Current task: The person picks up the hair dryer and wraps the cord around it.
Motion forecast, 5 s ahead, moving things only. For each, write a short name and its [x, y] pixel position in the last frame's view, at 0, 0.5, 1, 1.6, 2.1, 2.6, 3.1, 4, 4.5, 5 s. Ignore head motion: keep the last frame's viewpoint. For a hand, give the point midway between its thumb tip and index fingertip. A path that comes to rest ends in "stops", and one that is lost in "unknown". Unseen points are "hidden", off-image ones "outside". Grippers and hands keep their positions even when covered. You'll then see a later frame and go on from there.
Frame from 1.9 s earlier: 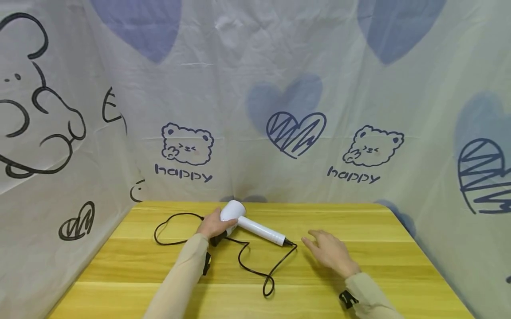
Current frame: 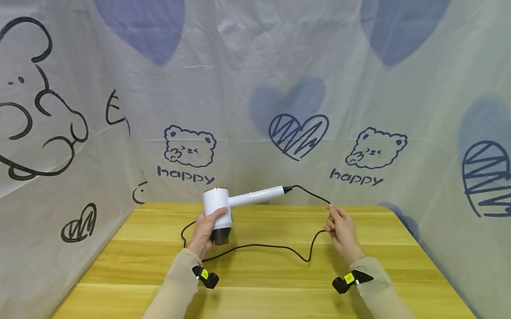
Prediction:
white hair dryer with black cord: [233, 201] [248, 205] [246, 208] [245, 213] [243, 210] [238, 205] [240, 212] [239, 212] [235, 201] [235, 201]
left hand: [222, 204] [236, 205] [235, 208] [235, 211] [233, 207] [229, 207] [230, 212] [230, 209] [226, 202] [225, 202]
right hand: [321, 204] [293, 190] [285, 213] [294, 211] [281, 206] [277, 218] [294, 214] [287, 201] [280, 201] [282, 204]

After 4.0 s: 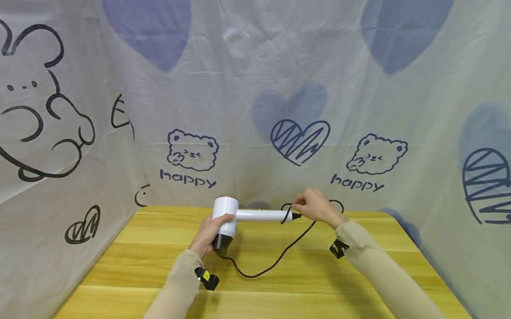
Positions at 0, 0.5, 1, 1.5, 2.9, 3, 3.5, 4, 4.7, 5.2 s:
white hair dryer with black cord: [240, 215] [236, 205] [237, 205] [237, 203] [238, 202] [241, 204] [243, 217] [245, 221] [247, 217] [242, 211]
right hand: [289, 206] [281, 205] [283, 208] [285, 220] [297, 220] [297, 219] [302, 200] [302, 181] [293, 175] [287, 187]

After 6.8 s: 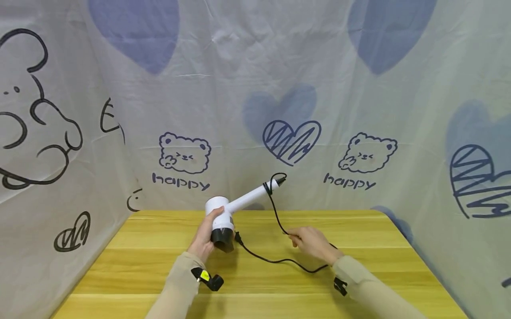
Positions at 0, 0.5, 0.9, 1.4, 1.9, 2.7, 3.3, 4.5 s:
white hair dryer with black cord: [231, 207] [238, 208] [241, 210] [240, 214] [241, 225] [241, 225] [233, 216] [230, 215]
left hand: [224, 208] [230, 210] [231, 211] [230, 215] [231, 220] [231, 219] [221, 214] [220, 214]
right hand: [283, 231] [287, 228] [290, 219] [294, 214] [299, 198] [283, 185] [278, 199] [286, 238]

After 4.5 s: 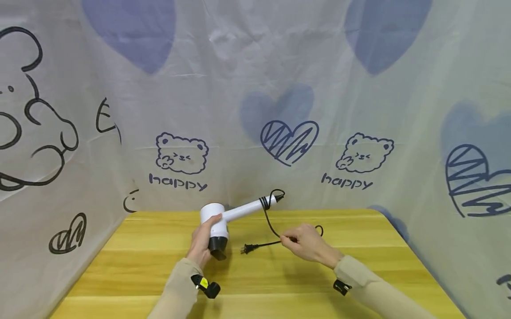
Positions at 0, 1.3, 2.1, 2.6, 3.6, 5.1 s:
white hair dryer with black cord: [228, 215] [244, 224] [244, 230] [242, 223] [237, 212] [232, 213]
left hand: [218, 215] [234, 222] [233, 221] [230, 215] [224, 209] [223, 213]
right hand: [284, 238] [290, 219] [284, 201] [284, 198] [276, 221] [280, 230]

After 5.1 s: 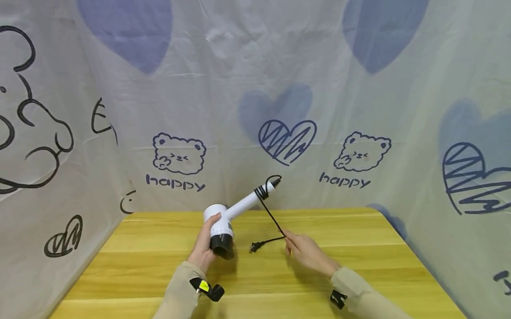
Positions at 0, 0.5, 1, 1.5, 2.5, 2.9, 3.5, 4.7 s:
white hair dryer with black cord: [230, 214] [235, 214] [239, 217] [238, 225] [242, 228] [243, 223] [236, 216] [233, 212]
left hand: [221, 213] [225, 215] [229, 217] [229, 218] [231, 219] [232, 216] [227, 212] [223, 211]
right hand: [279, 230] [286, 226] [295, 223] [294, 204] [278, 207] [274, 214] [273, 224] [277, 226]

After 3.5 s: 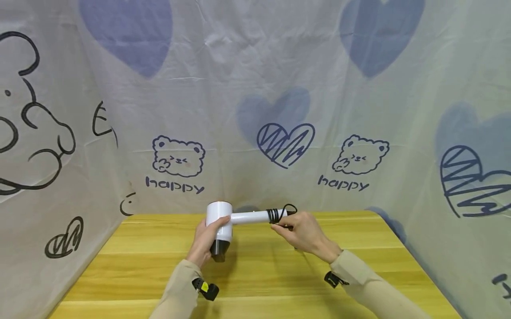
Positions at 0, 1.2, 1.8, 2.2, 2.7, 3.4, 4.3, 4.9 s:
white hair dryer with black cord: [235, 218] [231, 214] [233, 212] [236, 215] [240, 219] [239, 232] [237, 227] [231, 221]
left hand: [225, 214] [222, 213] [224, 214] [225, 216] [230, 220] [231, 224] [226, 220] [221, 217]
right hand: [271, 226] [275, 229] [285, 224] [296, 210] [296, 209] [287, 196] [272, 193] [266, 211]

